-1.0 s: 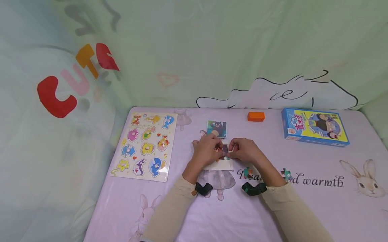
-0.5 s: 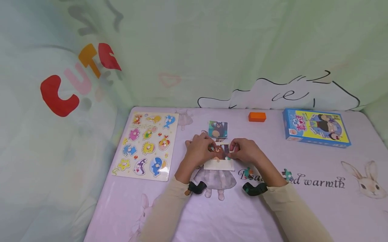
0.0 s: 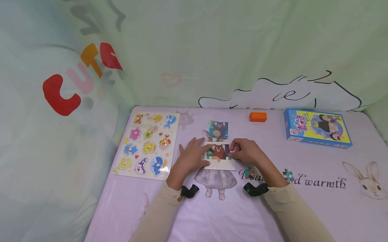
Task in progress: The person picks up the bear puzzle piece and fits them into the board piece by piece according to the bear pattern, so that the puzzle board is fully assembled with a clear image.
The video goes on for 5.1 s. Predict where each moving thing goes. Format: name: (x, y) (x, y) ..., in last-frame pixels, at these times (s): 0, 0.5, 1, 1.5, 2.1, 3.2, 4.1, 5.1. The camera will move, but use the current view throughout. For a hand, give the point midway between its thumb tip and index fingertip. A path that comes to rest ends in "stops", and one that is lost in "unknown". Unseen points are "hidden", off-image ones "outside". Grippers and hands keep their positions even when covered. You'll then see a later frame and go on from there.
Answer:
green and orange puzzle piece: (249, 173) (249, 173) (249, 173) (249, 173) (248, 172) (217, 159) (211, 161) (211, 162)
right hand: (239, 153) (240, 154) (253, 168) (255, 173) (255, 172) (227, 156) (221, 158) (224, 157)

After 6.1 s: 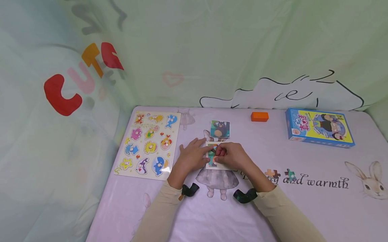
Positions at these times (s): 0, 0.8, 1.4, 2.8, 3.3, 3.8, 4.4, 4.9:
right hand: (225, 157) (225, 157) (225, 158) (255, 160) (273, 165) (280, 171) stops

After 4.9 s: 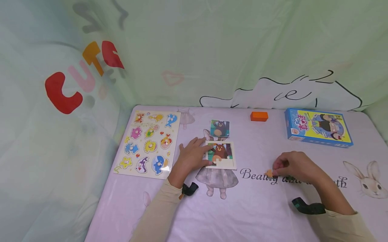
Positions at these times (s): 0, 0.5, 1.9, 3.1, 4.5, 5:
orange and brown puzzle piece: (272, 174) (266, 173) (223, 160) stops
right hand: (280, 172) (275, 169) (237, 158) (232, 159) stops

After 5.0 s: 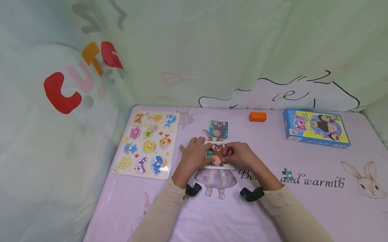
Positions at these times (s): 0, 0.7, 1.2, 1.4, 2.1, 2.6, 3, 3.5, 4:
right hand: (232, 157) (232, 155) (232, 156) (233, 156) (233, 157) (236, 158) (254, 157) (277, 164) (292, 170)

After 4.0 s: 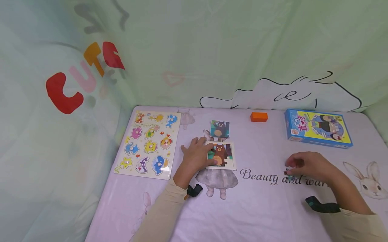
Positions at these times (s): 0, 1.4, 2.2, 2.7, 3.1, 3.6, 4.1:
teal and dark puzzle piece: (289, 174) (260, 167) (231, 160) stops
right hand: (293, 170) (268, 163) (239, 156) stops

